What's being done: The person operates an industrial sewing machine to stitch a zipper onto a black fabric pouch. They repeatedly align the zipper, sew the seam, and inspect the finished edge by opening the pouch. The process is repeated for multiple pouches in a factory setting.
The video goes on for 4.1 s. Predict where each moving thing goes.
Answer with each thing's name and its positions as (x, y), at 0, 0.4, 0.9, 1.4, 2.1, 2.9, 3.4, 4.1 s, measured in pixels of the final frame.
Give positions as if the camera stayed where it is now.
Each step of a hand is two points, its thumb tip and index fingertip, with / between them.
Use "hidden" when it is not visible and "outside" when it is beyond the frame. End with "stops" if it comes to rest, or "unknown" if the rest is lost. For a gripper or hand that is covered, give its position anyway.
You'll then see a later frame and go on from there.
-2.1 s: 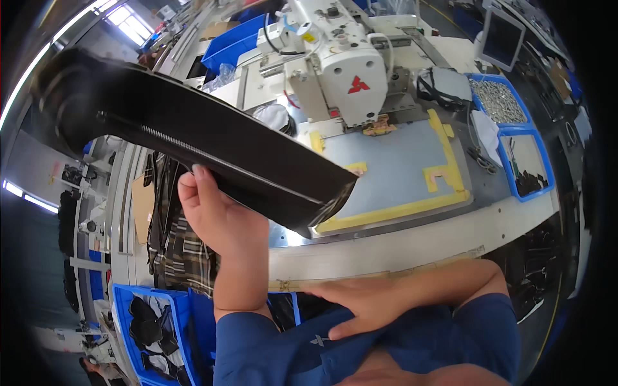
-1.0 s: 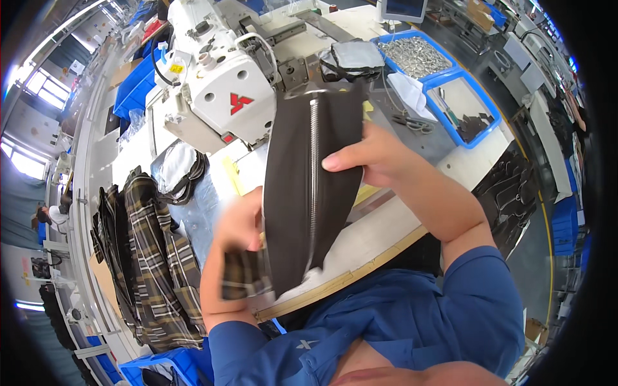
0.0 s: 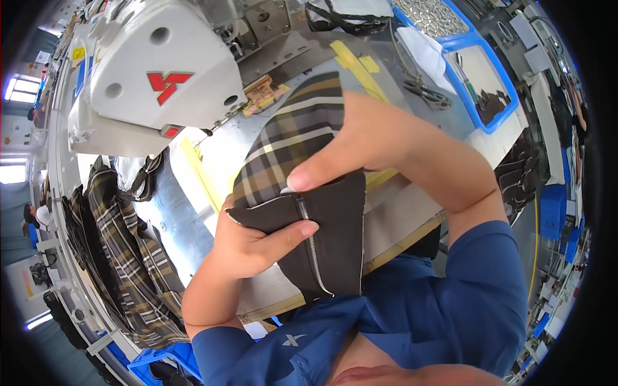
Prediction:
black zippered panel with plaid fabric: (309, 217) (312, 216) (308, 215) (299, 193) (291, 191) (307, 267) (309, 267) (280, 238)
left hand: (313, 223)/(306, 184) (318, 221)/(307, 199) (295, 215)/(286, 194) (283, 230)/(298, 222) (279, 232)/(295, 239) (278, 253)/(290, 263) (278, 253)/(278, 261) (267, 277)/(245, 260)
right hand: (293, 179)/(277, 149) (291, 184)/(279, 161) (291, 209)/(290, 177) (288, 209)/(269, 165) (279, 206)/(262, 167) (309, 216)/(298, 208) (318, 236)/(299, 224) (319, 249)/(310, 245)

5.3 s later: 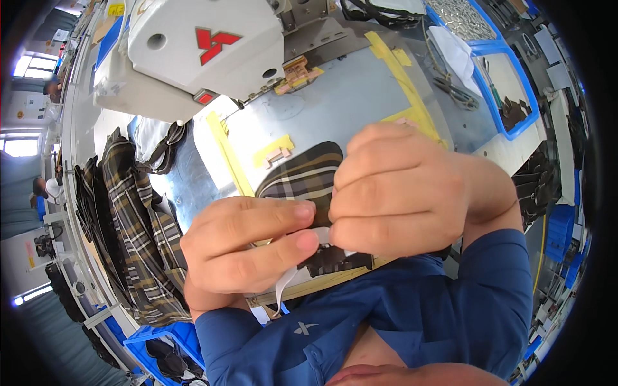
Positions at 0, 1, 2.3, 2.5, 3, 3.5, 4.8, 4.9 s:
black zippered panel with plaid fabric: (314, 198) (334, 199) (341, 167) stops
small black fabric tab: hidden hidden hidden hidden hidden hidden (446, 54) (380, 73)
left hand: (310, 245)/(302, 237) (299, 143)/(296, 138) (333, 161)/(311, 101) (333, 162)/(308, 102) (332, 163)/(307, 101) (332, 165)/(308, 104) (336, 160)/(319, 115) (336, 161)/(323, 122)
right hand: (351, 234)/(344, 227) (315, 133)/(319, 123) (324, 125)/(318, 107) (324, 127)/(317, 106) (326, 137)/(317, 106) (326, 137)/(317, 108) (448, 52)/(446, 48) (383, 64)/(382, 61)

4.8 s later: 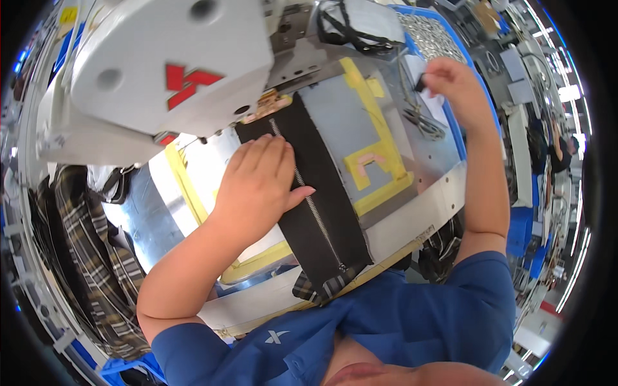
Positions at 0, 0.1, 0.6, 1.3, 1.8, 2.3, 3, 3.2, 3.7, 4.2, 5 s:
black zippered panel with plaid fabric: (309, 201) (310, 201) (313, 199) (313, 199) (310, 197) (300, 200) (287, 208) (291, 206) (291, 206) (298, 203) (303, 192)
small black fabric tab: (420, 84) (354, 103) (287, 122) (279, 131) (278, 131) hidden hidden hidden hidden hidden (277, 132)
left hand: (302, 192)/(287, 146) (303, 194)/(291, 154) (308, 197)/(299, 164) (306, 195)/(295, 160) (295, 184)/(274, 140) (291, 184)/(262, 144) (283, 182)/(247, 150) (285, 182)/(249, 147) (285, 183)/(248, 146) (284, 191)/(259, 137) (293, 180)/(279, 142)
right hand: (423, 82)/(421, 79) (359, 95)/(357, 91) (302, 135)/(293, 124) (293, 138)/(279, 126) (296, 145)/(283, 134) (292, 144)/(281, 134) (279, 146)/(262, 134) (280, 143)/(265, 132) (280, 146)/(262, 132) (286, 147)/(275, 137) (424, 48)/(422, 40)

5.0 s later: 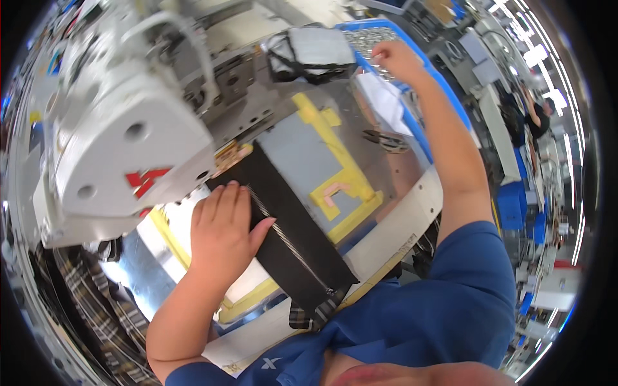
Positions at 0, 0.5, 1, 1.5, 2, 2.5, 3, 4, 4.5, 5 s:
black zippered panel with plaid fabric: (277, 232) (282, 235) (281, 237) (283, 236) (282, 235) (277, 230) (276, 229) (262, 244) stops
metal D-ring: hidden (241, 170) (244, 182) (239, 180) (242, 174) hidden hidden hidden hidden hidden
left hand: (266, 221)/(246, 189) (271, 227)/(253, 192) (270, 226)/(250, 188) (271, 230)/(247, 187) (268, 229)/(245, 183) (261, 229)/(242, 183) (260, 228)/(241, 184) (245, 228)/(218, 187) (244, 228)/(218, 189) (252, 233)/(217, 193)
right hand: (376, 60)/(373, 53) (249, 169)/(242, 163) (253, 173)/(247, 168) (256, 174)/(247, 168) (255, 163)/(248, 156) (270, 183)/(247, 172) (262, 178)/(253, 172) (241, 180)/(232, 174) (245, 185)/(236, 177) (243, 205)/(227, 180)

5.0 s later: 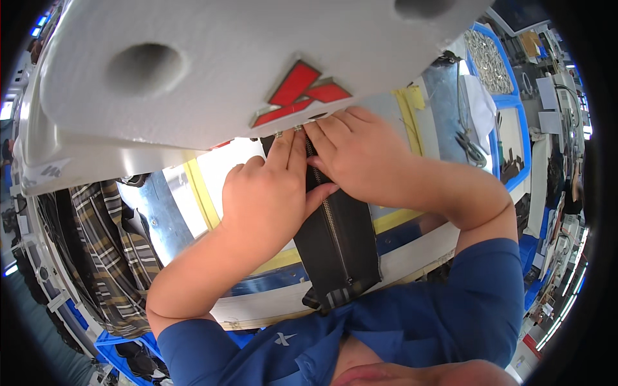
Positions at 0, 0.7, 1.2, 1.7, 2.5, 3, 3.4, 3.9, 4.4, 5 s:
black zippered panel with plaid fabric: (329, 212) (331, 220) (336, 228) (335, 222) (337, 222) (329, 218) (334, 224) (348, 258) stops
small white-lined zipper pouch: (132, 179) (132, 179) (132, 179) (132, 179) (132, 179) (132, 179) (117, 150) (342, 265) (355, 227) (337, 228)
left hand: (316, 193)/(293, 137) (333, 210)/(293, 132) (334, 215)/(292, 132) (332, 214)/(292, 128) (334, 212)/(295, 128) (278, 188)/(248, 129) (130, 156)/(121, 156) (305, 202)/(284, 185) (283, 163)/(284, 156) (295, 173)/(288, 165)
right hand: (319, 160)/(311, 126) (319, 178)/(313, 122) (313, 184)/(315, 119) (311, 186)/(315, 117) (312, 185)/(316, 116) (313, 181)/(316, 114) (308, 176)/(314, 114) (330, 186)/(314, 166) (336, 158)/(337, 152) (328, 171)/(329, 160)

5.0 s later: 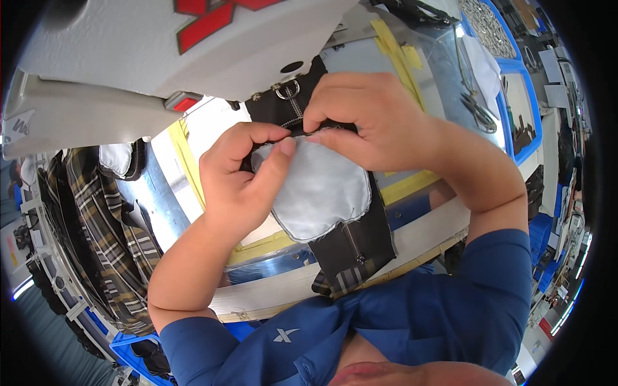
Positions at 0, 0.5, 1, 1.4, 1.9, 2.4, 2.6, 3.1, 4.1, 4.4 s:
small white-lined zipper pouch: (317, 185) (315, 184) (319, 184) (318, 186) (306, 152) (305, 130) (304, 126) (302, 128) (306, 121) (306, 120)
left hand: (286, 145)/(278, 137) (290, 148)/(287, 139) (288, 146)/(286, 142) (288, 143)/(285, 140) (261, 98)/(244, 102) (249, 101)/(242, 84) (245, 96)/(235, 81) (252, 95)/(240, 78) (255, 104)/(244, 87) (258, 103)/(246, 86)
right hand: (320, 138)/(319, 125) (313, 139)/(309, 127) (317, 136)/(313, 131) (314, 129)/(315, 130) (295, 86)/(306, 81) (300, 77)/(302, 72) (293, 74)/(298, 71) (292, 74)/(299, 71) (306, 66)/(312, 63) (305, 67)/(310, 65)

